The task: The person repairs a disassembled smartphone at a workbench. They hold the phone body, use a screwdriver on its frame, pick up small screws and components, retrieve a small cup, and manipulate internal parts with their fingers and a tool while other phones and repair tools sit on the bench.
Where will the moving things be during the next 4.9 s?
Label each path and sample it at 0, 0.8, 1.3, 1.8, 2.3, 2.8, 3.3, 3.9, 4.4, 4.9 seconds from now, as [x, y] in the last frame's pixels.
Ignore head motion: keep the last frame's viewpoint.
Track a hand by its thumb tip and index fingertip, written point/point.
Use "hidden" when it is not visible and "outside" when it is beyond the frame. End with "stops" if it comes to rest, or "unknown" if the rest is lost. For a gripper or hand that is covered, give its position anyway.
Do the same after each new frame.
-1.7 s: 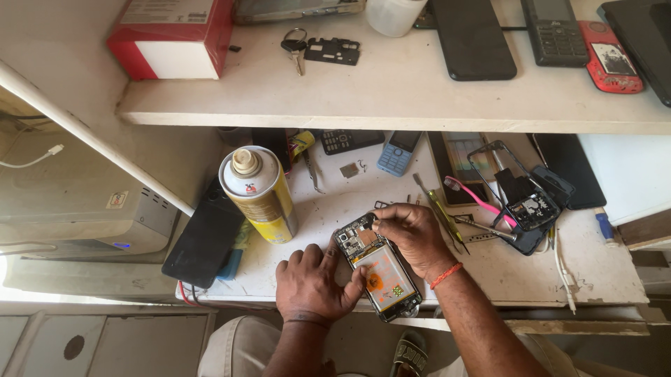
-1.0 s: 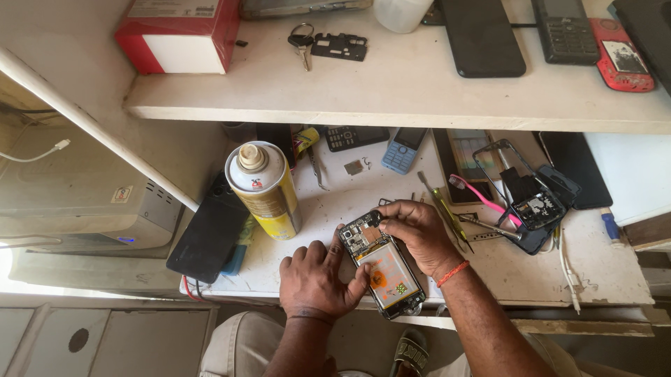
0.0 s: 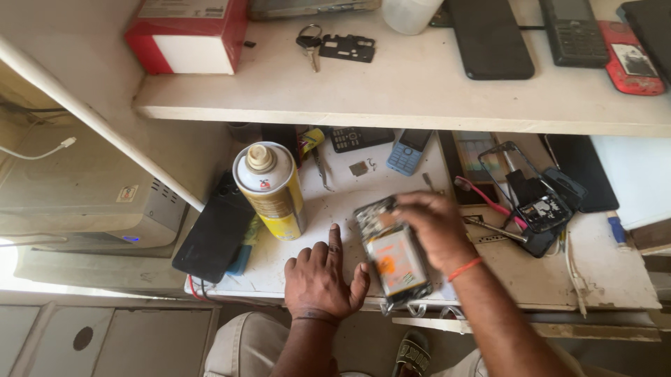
opened smartphone with exposed battery: [392, 252] [376, 259] [374, 265] [372, 267] [370, 267] [359, 261] [369, 265] stops
left hand: [362, 265]/[332, 225] [354, 263]/[325, 223] [353, 267]/[344, 226] [352, 266]/[343, 229] [351, 267]/[342, 231] [353, 268]/[325, 220] [352, 270]/[324, 222] [343, 271]/[324, 221] stops
right hand: [403, 206]/[399, 198] [376, 215]/[373, 204] [367, 215]/[369, 206] [364, 224]/[365, 214] [372, 235]/[364, 218] [353, 249]/[359, 248] [403, 238]/[398, 219] [444, 238]/[441, 215] [445, 238]/[439, 221] [442, 238]/[445, 209]

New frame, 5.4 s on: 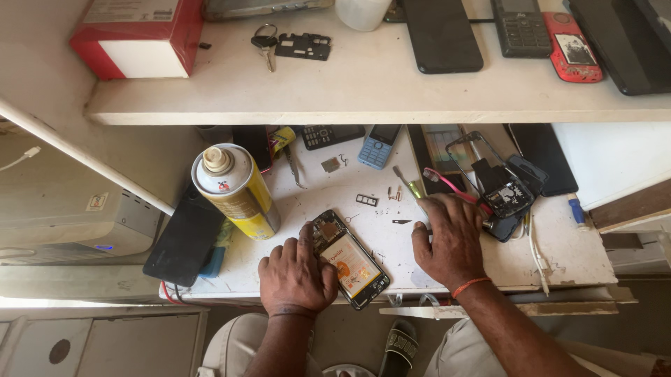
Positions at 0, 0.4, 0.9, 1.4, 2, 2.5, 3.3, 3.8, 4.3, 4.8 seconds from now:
silver screwdriver: hidden [453, 212] [445, 217] [445, 213] [427, 205] stops
right hand: [422, 226]/[423, 200] [474, 208]/[468, 190] [433, 221]/[434, 207] [453, 223]/[446, 208] [469, 229]/[457, 216] [455, 223]/[444, 219] [435, 227]/[428, 222] stops

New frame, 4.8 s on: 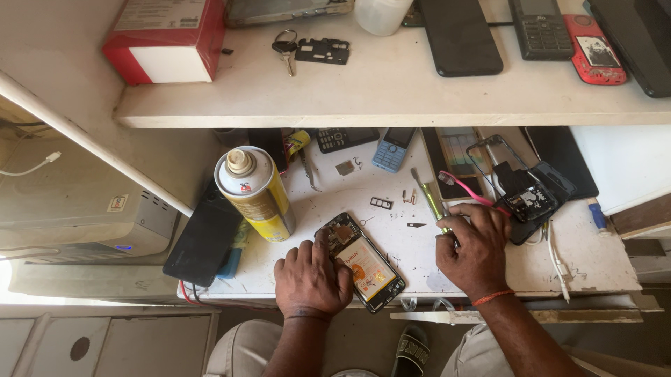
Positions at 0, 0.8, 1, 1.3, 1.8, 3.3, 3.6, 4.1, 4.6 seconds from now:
small copper-colored flex cable: [409, 197] [409, 197] [409, 197] [409, 197] [410, 198] [445, 220] [415, 242] [382, 239] [382, 239]
right hand: [451, 234]/[441, 225] [450, 234]/[441, 226] [450, 234]/[441, 227] [448, 227]/[441, 221] [429, 197]/[412, 195] [453, 224]/[449, 231] [424, 240]/[419, 244] [415, 247]/[404, 235] [372, 313]/[381, 270]

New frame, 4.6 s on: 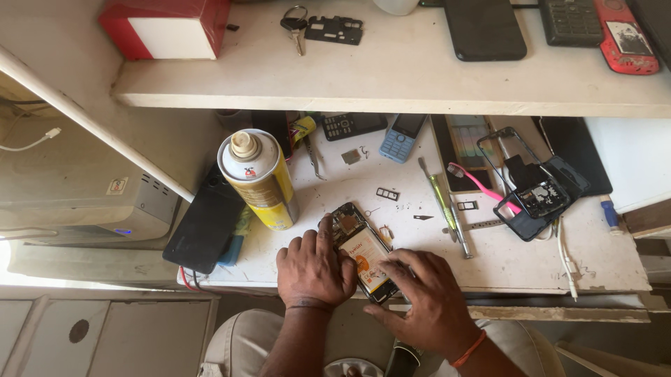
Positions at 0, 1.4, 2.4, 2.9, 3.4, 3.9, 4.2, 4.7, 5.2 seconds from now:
opened smartphone with exposed battery: [364, 252] [371, 253] [370, 249] [356, 242] [352, 233] [369, 246] stops
black phone midframe: [523, 173] [523, 173] [523, 173] [523, 173] [523, 173] [518, 170] [519, 170] [460, 172] [421, 186]
left hand: [342, 258]/[323, 213] [351, 253]/[327, 212] [351, 254]/[342, 226] stops
right hand: [374, 305]/[384, 262] [362, 233]/[356, 231] [374, 230]/[352, 214] [367, 239]/[354, 216] [361, 239]/[354, 215] [508, 209]/[520, 201] [535, 200]/[538, 202] [494, 201]/[490, 204] [425, 229]/[428, 212]

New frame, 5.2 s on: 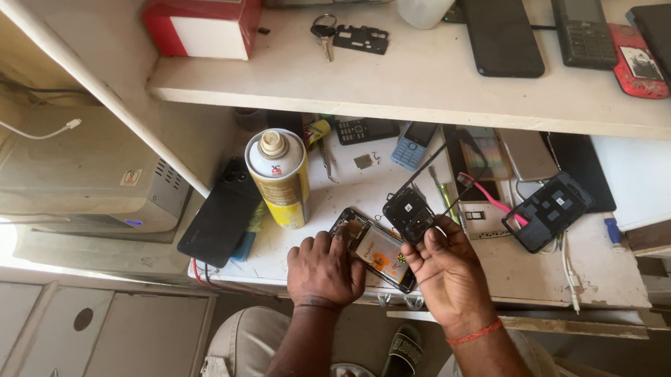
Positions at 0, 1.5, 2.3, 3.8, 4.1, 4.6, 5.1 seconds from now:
black phone midframe: [430, 194] [397, 253] [391, 250] [372, 244] [373, 244] [396, 222] [377, 242]
left hand: [353, 260]/[344, 227] [355, 257]/[348, 221] [356, 253]/[336, 215] [357, 252]/[341, 236] [359, 254]/[340, 248] [353, 263]/[342, 245] [353, 267]/[344, 251]
right hand: [431, 237]/[434, 220] [409, 284]/[387, 289] [411, 290]/[420, 240] [386, 287]/[399, 242] [388, 285]/[403, 242] [410, 266]/[426, 233] [394, 283]/[412, 246]

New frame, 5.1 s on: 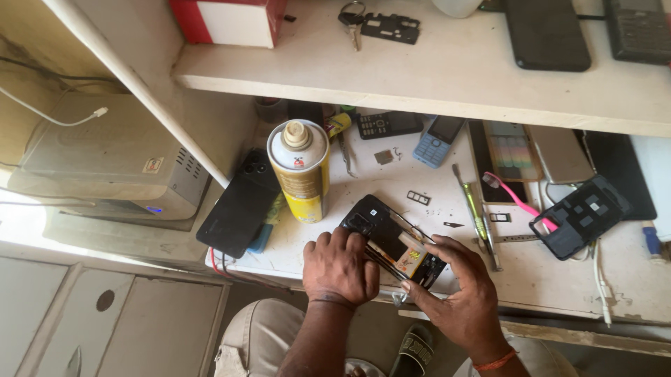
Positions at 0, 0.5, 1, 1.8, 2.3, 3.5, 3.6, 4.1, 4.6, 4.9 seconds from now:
opened smartphone with exposed battery: [390, 249] [390, 248] [392, 247] [392, 245] [390, 246] [377, 242] [377, 241] [379, 239] [381, 240] [384, 236]
black phone midframe: [394, 241] [389, 243] [391, 242] [505, 208] [531, 191] [523, 188] stops
left hand: [368, 265]/[359, 247] [373, 260]/[360, 255] [373, 260]/[360, 256] [369, 261]/[354, 218] [369, 260]/[355, 218] [367, 255]/[356, 216] [366, 255]/[356, 214] [372, 259]/[363, 219] [375, 256]/[366, 218] [380, 253]/[369, 218]
right hand: [409, 283]/[430, 246] [405, 288]/[418, 241] [406, 283]/[427, 242] [501, 250]/[538, 234] [521, 229]/[560, 217] [388, 272]/[373, 212] [384, 268]/[372, 212] [388, 267]/[372, 214] [386, 268]/[375, 215] [392, 266]/[382, 212]

